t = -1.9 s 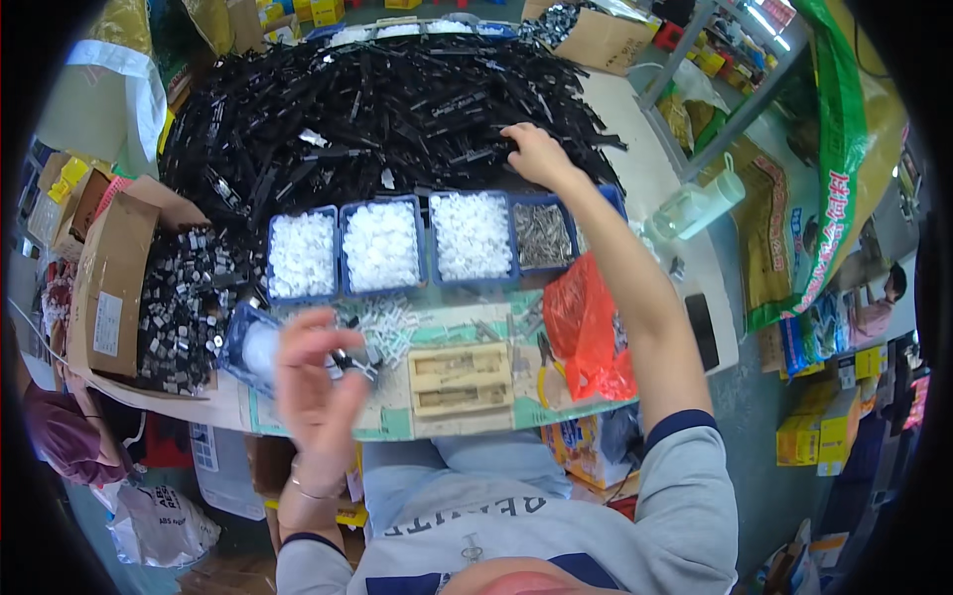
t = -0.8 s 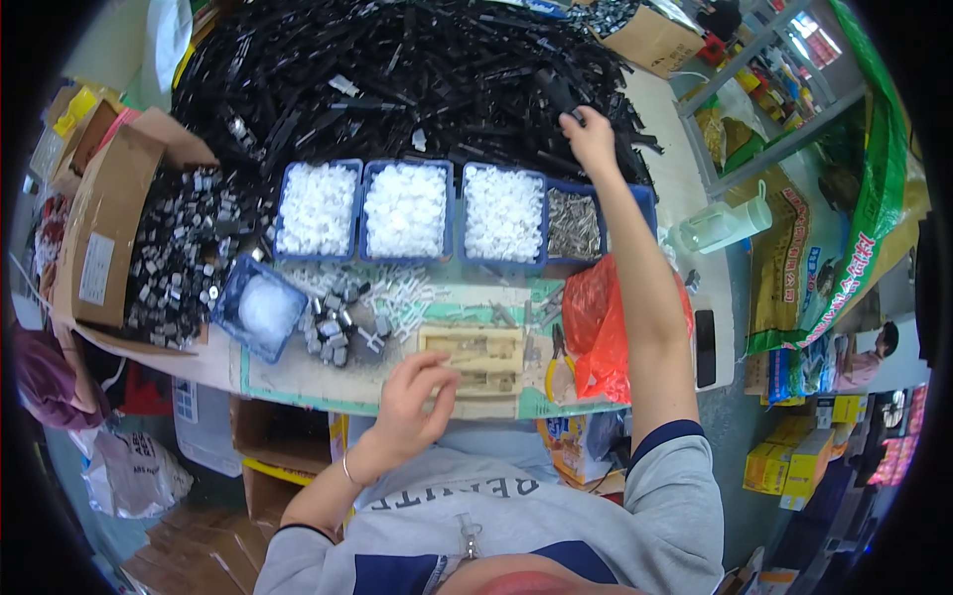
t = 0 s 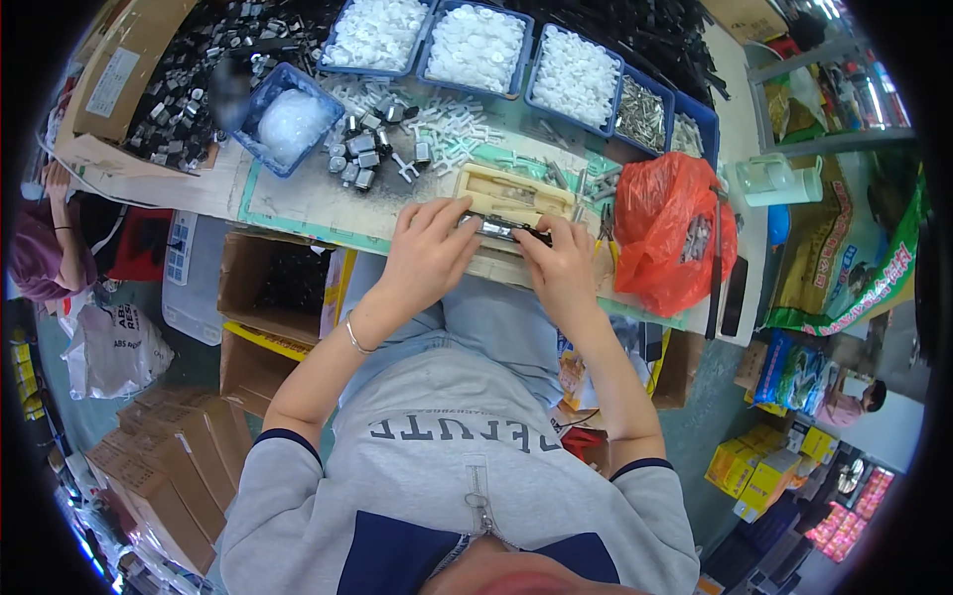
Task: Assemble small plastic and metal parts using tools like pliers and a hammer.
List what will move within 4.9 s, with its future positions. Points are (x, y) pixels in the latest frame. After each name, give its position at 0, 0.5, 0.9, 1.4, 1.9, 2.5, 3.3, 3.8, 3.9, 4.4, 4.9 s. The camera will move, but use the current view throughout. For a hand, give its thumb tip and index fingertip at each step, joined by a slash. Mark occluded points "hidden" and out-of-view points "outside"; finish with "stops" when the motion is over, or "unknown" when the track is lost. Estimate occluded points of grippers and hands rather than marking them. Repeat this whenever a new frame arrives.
small silver and black block: hidden hidden hidden (397, 140) (480, 221) stops
small white plastic gear: hidden hidden hidden hidden hidden hidden hidden hidden (584, 91) (561, 170) (521, 243)
thin metal pin: hidden hidden hidden hidden hidden hidden hidden (632, 110) (633, 117) (572, 175) (511, 243)
left hand: (472, 243)/(476, 222) (436, 175)/(430, 163) (440, 159)/(423, 151) (412, 131)/(408, 116) (463, 233)/(479, 222) (442, 201)/(453, 180) (536, 109)/(537, 101) (589, 109)/(588, 104) (585, 96)/(582, 91) (540, 168)/(557, 164) (503, 250)/(488, 218)
right hand: (524, 254)/(522, 235) (498, 284)/(503, 224) unknown

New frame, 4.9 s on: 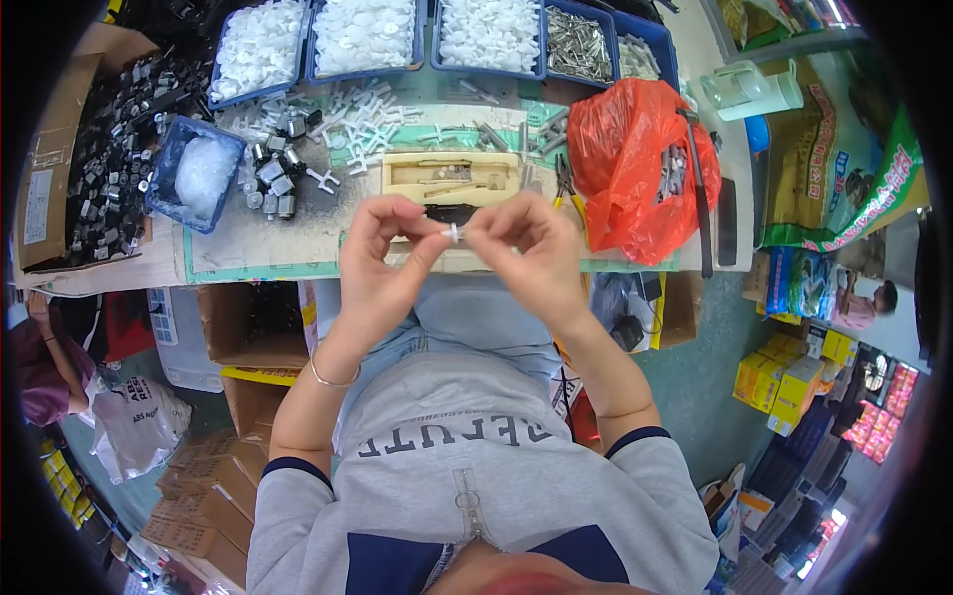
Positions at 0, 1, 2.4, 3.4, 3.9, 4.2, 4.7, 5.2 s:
small white plastic gear: (454, 234) (425, 219) stops
small white plastic gear: hidden hidden hidden (451, 253) (446, 238) (444, 230) (440, 218) (440, 218)
thin metal pin: hidden hidden (522, 71) (457, 245) hidden hidden hidden hidden
left hand: (442, 242)/(415, 213) (425, 252)/(426, 228) (384, 39)/(376, 41) (442, 268)/(444, 259) (435, 258)/(433, 240) (454, 274)/(448, 235) (425, 246)/(420, 218) (335, 180)/(331, 167)
right hand: (470, 236)/(485, 234) (449, 222)/(445, 210) (534, 79)/(534, 78) (466, 255)/(466, 245) (462, 227)/(460, 216) (460, 232)/(455, 221) (539, 151)/(545, 130) (577, 48)/(575, 48)

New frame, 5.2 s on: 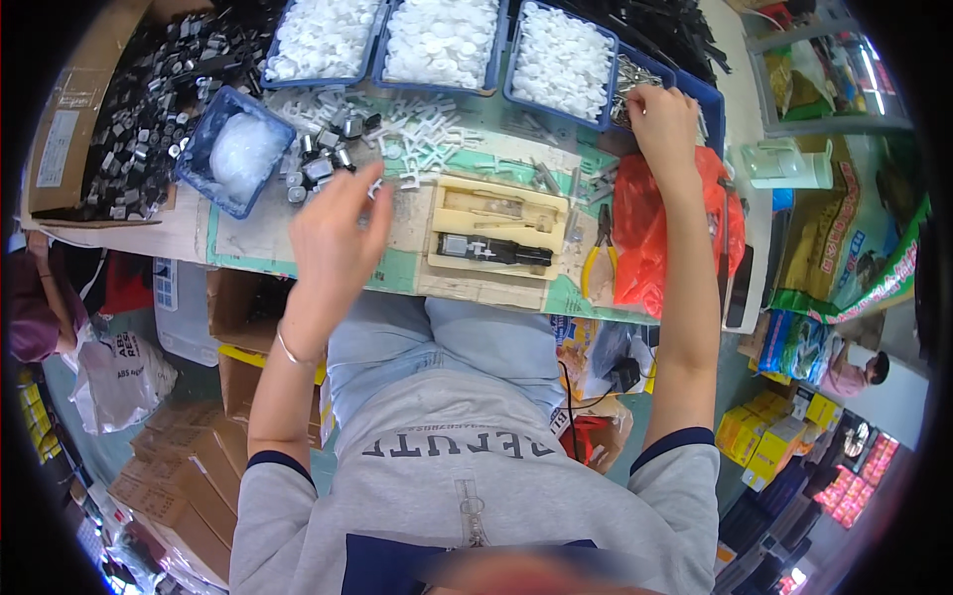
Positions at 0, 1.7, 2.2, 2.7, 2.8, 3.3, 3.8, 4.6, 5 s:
small white plastic gear: hidden (509, 282) (499, 250) (494, 248) (498, 248) (498, 248) (498, 248) hidden hidden
left hand: (386, 192)/(383, 178) (479, 298)/(481, 280) (472, 283)/(486, 257) (474, 294)/(491, 265) (461, 291)/(479, 264) (375, 205)/(376, 185) (372, 207)/(374, 197) (396, 233)/(401, 219) (391, 249)/(396, 239)
right hand: (636, 98)/(634, 97) (523, 292)/(527, 285) (514, 262)/(514, 252) (510, 262)/(504, 248) (529, 254)/(528, 240) (597, 232)/(602, 227) (542, 147)/(543, 135) (549, 169)/(546, 168) (570, 183)/(570, 179)

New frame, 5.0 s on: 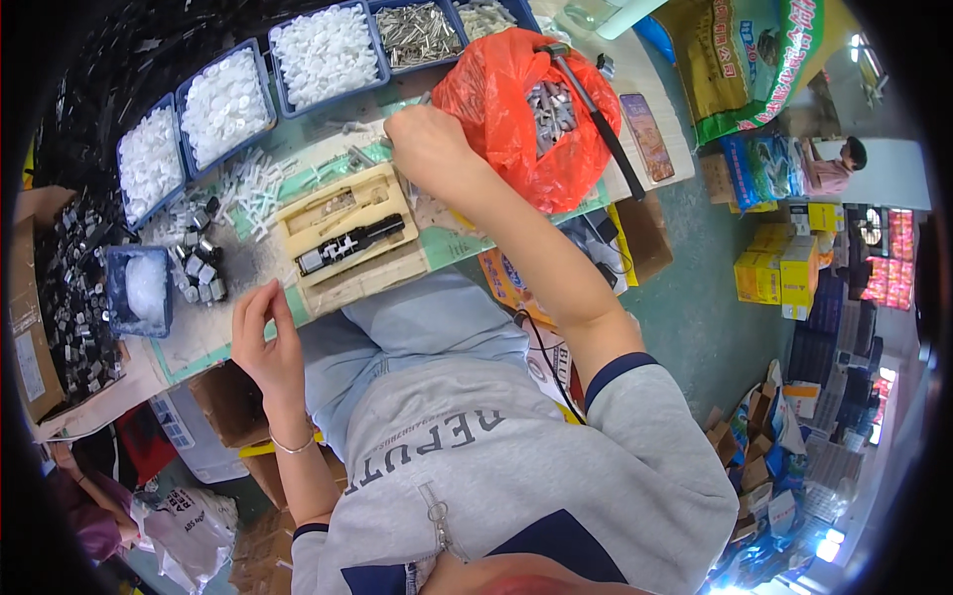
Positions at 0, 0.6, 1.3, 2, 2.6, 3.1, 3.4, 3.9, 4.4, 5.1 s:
white plastic forked rod: hidden (212, 320) (232, 302) (259, 279) (340, 243) stops
small grey sleeve: hidden hidden (369, 166) (273, 269) (370, 231) stops
left hand: (275, 295)/(272, 285) (209, 331)/(202, 324) (156, 310)/(155, 303) (250, 291)/(243, 277) (339, 275)/(332, 252) (353, 270)/(348, 243) (357, 273)/(341, 243) (141, 129)/(129, 117) (120, 126)/(105, 125) unknown
right hand: (402, 146)/(403, 142) (422, 141)/(413, 129) (388, 172)/(376, 139) (325, 282)/(303, 242) (412, 245)/(401, 218) (405, 246)/(391, 225) (417, 229)/(408, 203) (553, 368)/(559, 367) (526, 352)/(528, 351) (402, 251)/(378, 237)

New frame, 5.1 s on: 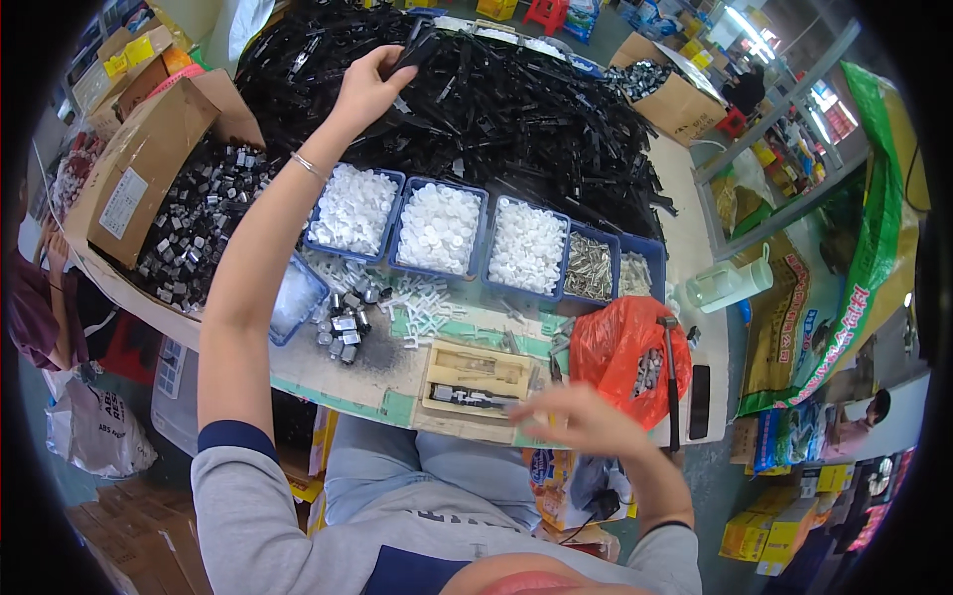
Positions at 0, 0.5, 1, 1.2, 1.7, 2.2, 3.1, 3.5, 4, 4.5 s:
black plastic cover: (412, 54) (538, 243) (518, 370) (482, 383) (425, 377) (498, 432) (484, 396) stops
bunch of black plastic strips: (405, 59) (439, 247) (431, 310) (411, 326) stops
black-handled hammer: (672, 381) (672, 381) (672, 381) (672, 381) (679, 370) (695, 431) (575, 427) (574, 425) (549, 432) (557, 422)
left hand: (412, 71)/(407, 57) (434, 251)/(452, 240) (439, 359)/(443, 325) (478, 412)/(478, 377) (419, 361)/(440, 350) (479, 445)/(496, 419) (463, 405)/(472, 389) (462, 407)/(474, 389) (458, 409)/(474, 386) (466, 408)/(477, 386)
right hand: (526, 428)/(511, 408) (526, 226)/(512, 227) (505, 387)/(512, 375) (469, 426)/(477, 403) (671, 347)/(678, 331) (697, 387)/(713, 374) (557, 415)/(557, 403) (549, 413)/(555, 386) (531, 418)/(534, 392) (552, 409)/(551, 400)

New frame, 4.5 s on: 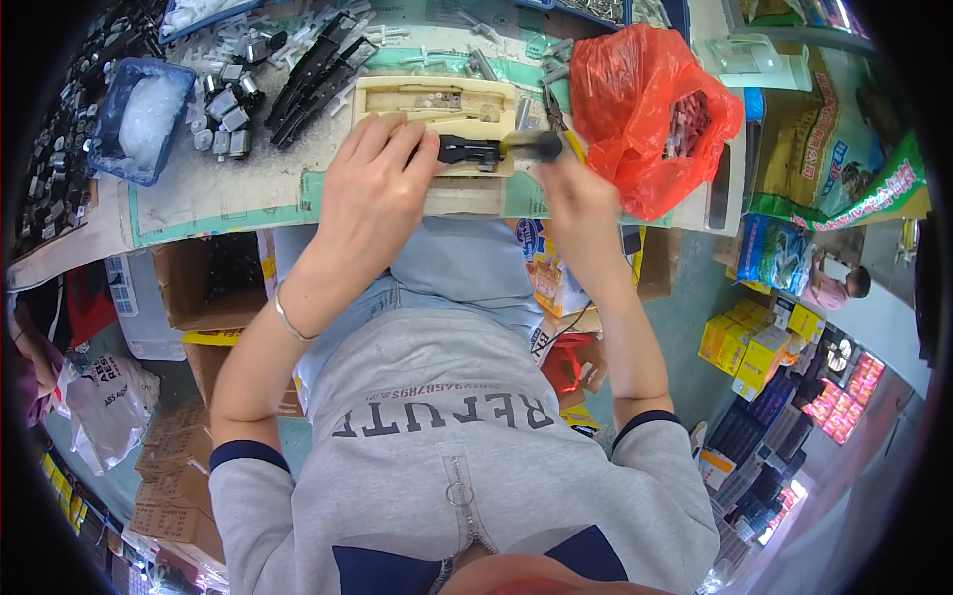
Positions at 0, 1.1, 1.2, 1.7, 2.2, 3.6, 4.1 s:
black plastic housing: (445, 153) (445, 153) (445, 153) (448, 151) (446, 129) (414, 189) (251, 272)
black plastic cover: (445, 149) (419, 150) (417, 150) (451, 147) (452, 125) (414, 186) (251, 270)
black-handled hammer: (563, 181) (466, 155) (482, 125) (713, 162) (703, 164) stops
yellow-handled pliers: (557, 125) (557, 125) (557, 125) (557, 125) (551, 133) (495, 221) (642, 177)
left hand: (422, 173)/(432, 137) (437, 232)/(441, 215) (431, 230)/(437, 216) (441, 180)/(451, 142) (446, 149)/(439, 110) (428, 196)/(438, 164) (262, 281)/(260, 270)
right hand: (555, 161)/(549, 148) (375, 139)/(381, 118) (432, 108)/(439, 87) (706, 120)/(711, 105) (542, 170)/(557, 167) (468, 258)/(499, 252) (612, 185)/(630, 183)

